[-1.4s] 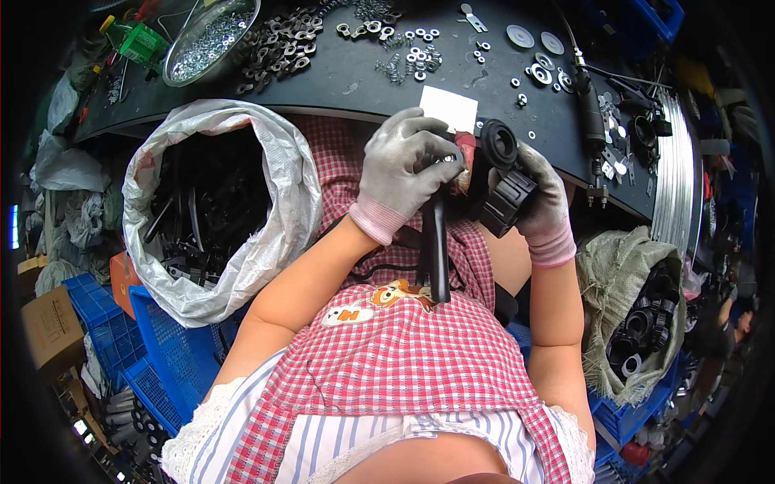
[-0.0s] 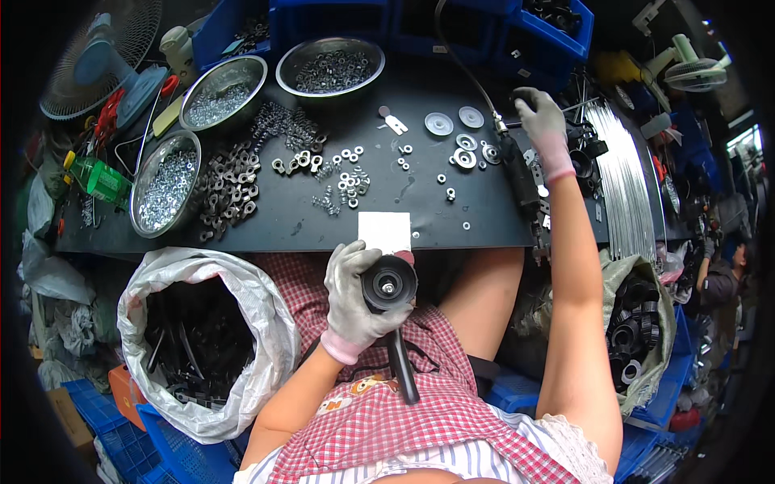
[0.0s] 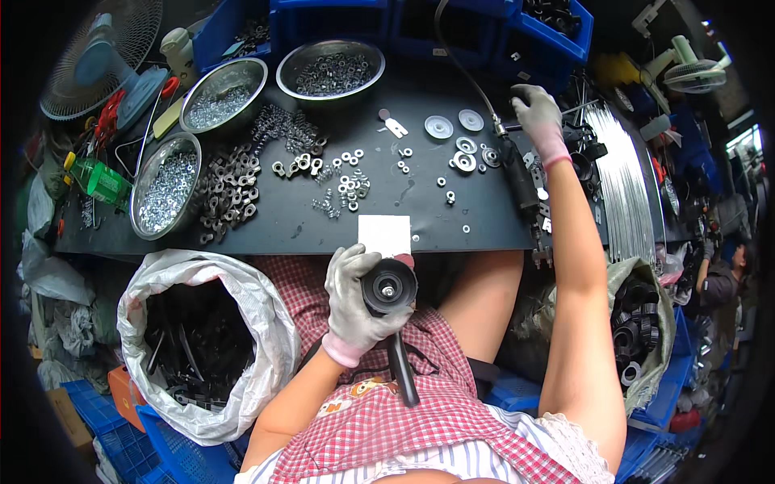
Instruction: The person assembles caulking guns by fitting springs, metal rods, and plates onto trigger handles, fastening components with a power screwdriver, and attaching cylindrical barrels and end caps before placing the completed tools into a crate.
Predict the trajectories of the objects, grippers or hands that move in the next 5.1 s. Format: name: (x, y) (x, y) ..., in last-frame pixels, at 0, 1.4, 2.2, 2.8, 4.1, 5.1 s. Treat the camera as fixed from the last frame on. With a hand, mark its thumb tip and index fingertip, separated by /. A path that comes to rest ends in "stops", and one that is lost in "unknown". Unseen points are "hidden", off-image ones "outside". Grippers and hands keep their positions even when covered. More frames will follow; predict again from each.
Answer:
black trigger handle: (396, 346) (403, 339) (408, 345) (409, 345) (406, 340) (411, 326)
power screwdriver: (518, 174) (518, 174) (535, 212) (491, 255) (558, 163) (519, 182)
metal plunger rod: (387, 290) (393, 280) (399, 281) hidden (397, 276) (415, 262)
left hand: (409, 308)/(379, 259) (415, 310)/(375, 252) (424, 308)/(377, 252) (420, 305)/(379, 250) (421, 299)/(375, 251) (387, 291)/(385, 285)
right hand: (515, 100)/(514, 89) (450, 276)/(423, 257) (582, 187)/(549, 131) (540, 246)/(503, 176) (536, 165)/(543, 139) (378, 320)/(383, 323)

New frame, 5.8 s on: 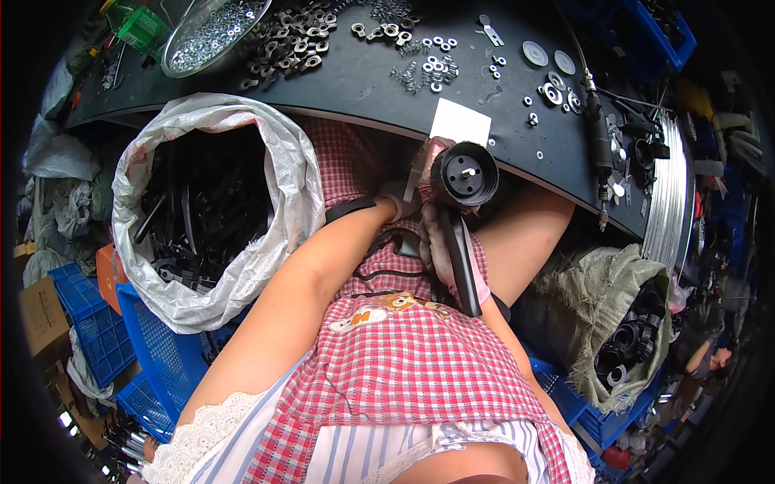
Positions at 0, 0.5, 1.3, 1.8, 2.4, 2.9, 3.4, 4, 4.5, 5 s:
black trigger handle: (457, 237) (457, 237) (460, 252) (464, 258) (463, 255) (464, 253) (458, 252) stops
small steel hex nut: hidden hidden (465, 85) (480, 178) (489, 178) (478, 173) (471, 180) stops
round metal backing plate: hidden hidden hidden hidden hidden hidden (553, 78) (563, 84) (565, 95) (537, 123)
left hand: (420, 197)/(413, 194) (430, 193)/(431, 188) (474, 194)/(478, 159) (478, 202)/(475, 165) (479, 209)/(465, 166) (484, 209)/(459, 164) (477, 215)/(454, 170) stops
right hand: (427, 208)/(423, 227) (432, 219)/(428, 217) (476, 99)/(475, 88) (485, 188)/(487, 173) (503, 171)/(507, 163) (562, 179)/(498, 143) (568, 176)/(531, 166) (555, 81)/(563, 80) (561, 103)/(569, 95) (533, 137)/(532, 100)

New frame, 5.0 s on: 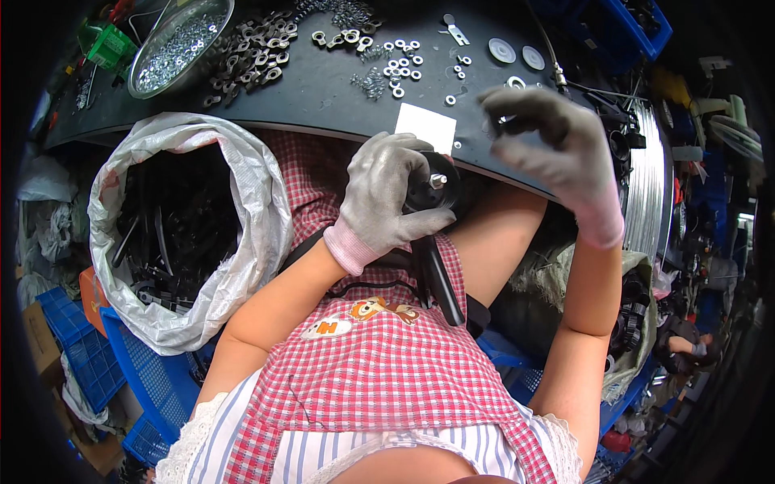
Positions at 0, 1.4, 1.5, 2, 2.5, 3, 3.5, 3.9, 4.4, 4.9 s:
black ribbed rear cap: (432, 184) (423, 202) (422, 201) (428, 194) (431, 195) (431, 194) (431, 195) (431, 192) (427, 193) (423, 193)
metal plunger rod: (436, 181) (443, 183) (442, 182) (453, 180) hidden hidden hidden hidden hidden hidden
white plastic plunger disc: (501, 51) (442, 185) (442, 185) (458, 181) (464, 180) (461, 181) (464, 179) (463, 177) (457, 180) (453, 179)
small steel hex nut: hidden hidden hidden (476, 170) (461, 178) (459, 177) stops
left hand: (445, 214)/(418, 170) (457, 231)/(445, 146) (454, 223)/(445, 148) (461, 213)/(449, 149) (469, 214)/(449, 151) (472, 214)/(450, 151) (470, 203)/(450, 151) (468, 205)/(448, 151) (464, 211)/(443, 142) (442, 216)/(428, 137)
right hand: (499, 137)/(496, 99) (475, 175)/(471, 152) (476, 119)/(475, 98) (471, 172)/(476, 147) (474, 187)/(462, 159) (487, 216)/(456, 175) (473, 233)/(460, 182) (488, 195)/(471, 165) (482, 225)/(448, 163) (516, 172)/(489, 128)

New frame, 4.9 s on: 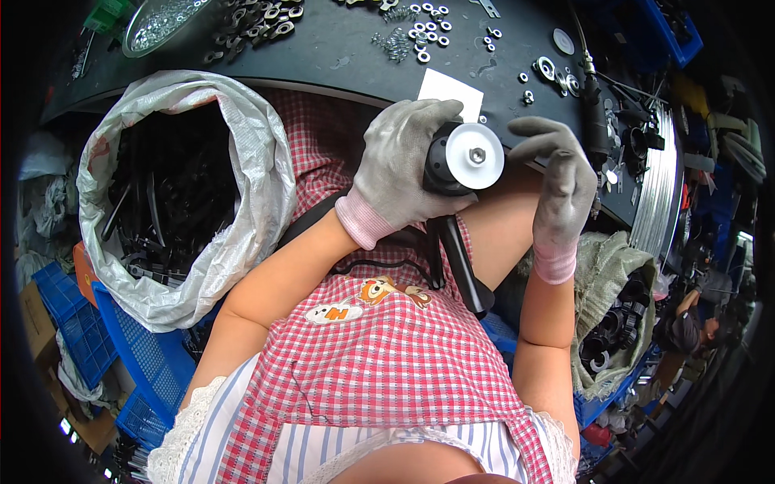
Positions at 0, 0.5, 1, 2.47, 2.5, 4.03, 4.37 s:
black trigger handle: (452, 240) (447, 239) (580, 328) (507, 136) (515, 141) (521, 225) (474, 226)
black ribbed rear cap: (443, 167) (437, 166) (624, 319) (579, 76) (589, 87) (596, 280) (520, 268)
metal plunger rod: hidden hidden (515, 261) (490, 118) (498, 124) hidden hidden
white plastic plunger disc: (475, 156) (467, 155) (639, 364) hidden hidden hidden hidden
aluminium barrel tube: hidden hidden hidden hidden hidden (678, 356) (633, 361)
left hand: (461, 194)/(457, 108) (460, 199)/(450, 111) (487, 289)/(513, 227) (454, 151)/(430, 165) (460, 155)/(433, 170) (506, 258)/(512, 186) (502, 230)/(475, 200)
right hand: (557, 159)/(523, 107) (539, 205)/(515, 182) (598, 320)/(592, 298) (458, 395)/(451, 392) (434, 398)/(433, 394) (656, 359)/(665, 288) (530, 343)/(587, 274)

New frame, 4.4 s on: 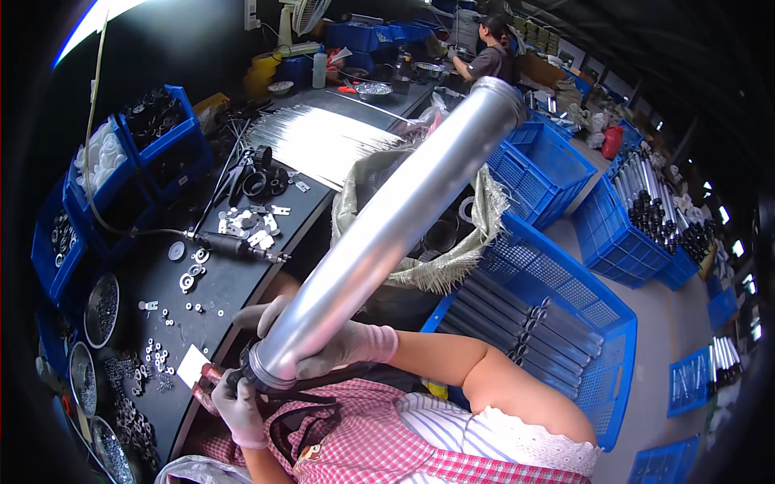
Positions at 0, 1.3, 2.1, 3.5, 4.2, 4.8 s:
black trigger handle: (252, 385) (190, 440) (238, 425) outside hidden outside
black ribbed rear cap: (265, 369) (140, 452) (211, 407) (161, 464) hidden outside
aluminium barrel tube: (390, 224) (108, 286) (335, 309) (266, 371) outside outside
black front end cap: hidden (429, 210) (448, 224) (399, 246) (168, 441) outside
left hand: (243, 375)/(246, 374) (165, 418)/(111, 410) (237, 414)/(203, 377) (194, 476)/(150, 427) unknown
right hand: (298, 384)/(258, 325) (425, 224)/(423, 208) (466, 211)/(436, 207) (377, 253)/(319, 189) (134, 277)/(109, 261) outside

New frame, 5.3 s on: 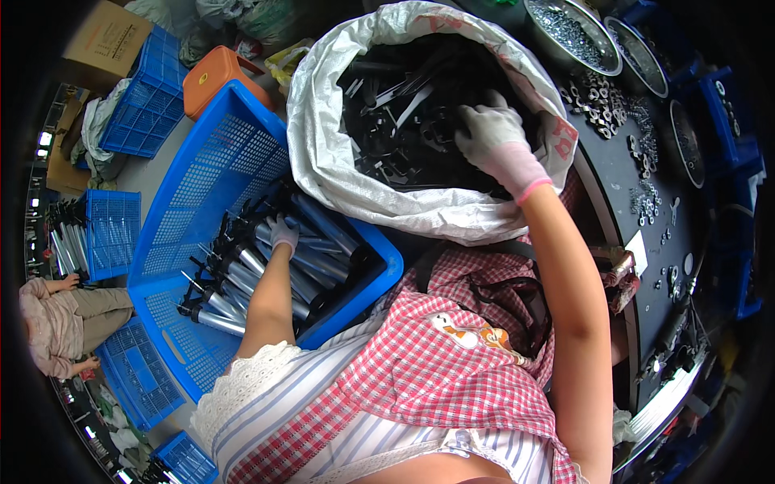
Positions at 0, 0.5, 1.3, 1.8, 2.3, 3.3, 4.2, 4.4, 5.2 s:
black trigger handle: hidden (508, 70) (585, 144) (587, 162) (577, 158) (600, 150) (587, 129) (639, 142) (652, 233)
small coil spring: hidden hidden hidden hidden (628, 195) (635, 176) (641, 208) (651, 245) (651, 249)
left hand: (295, 228)/(278, 213) (428, 79)/(383, 16) (582, 154)/(591, 124) (596, 162)/(604, 133) (589, 158)/(591, 133) (611, 182)/(607, 137) (614, 177)/(613, 167) (643, 174)/(640, 138) (636, 256)/(641, 237)
right hand: (465, 129)/(469, 114) (481, 72)/(493, 54) (610, 179)/(621, 166) (623, 188)/(637, 173) (622, 199)/(640, 191) (631, 182)/(641, 175) (636, 211)/(649, 206) (646, 245)/(650, 244) (660, 257)/(651, 251)

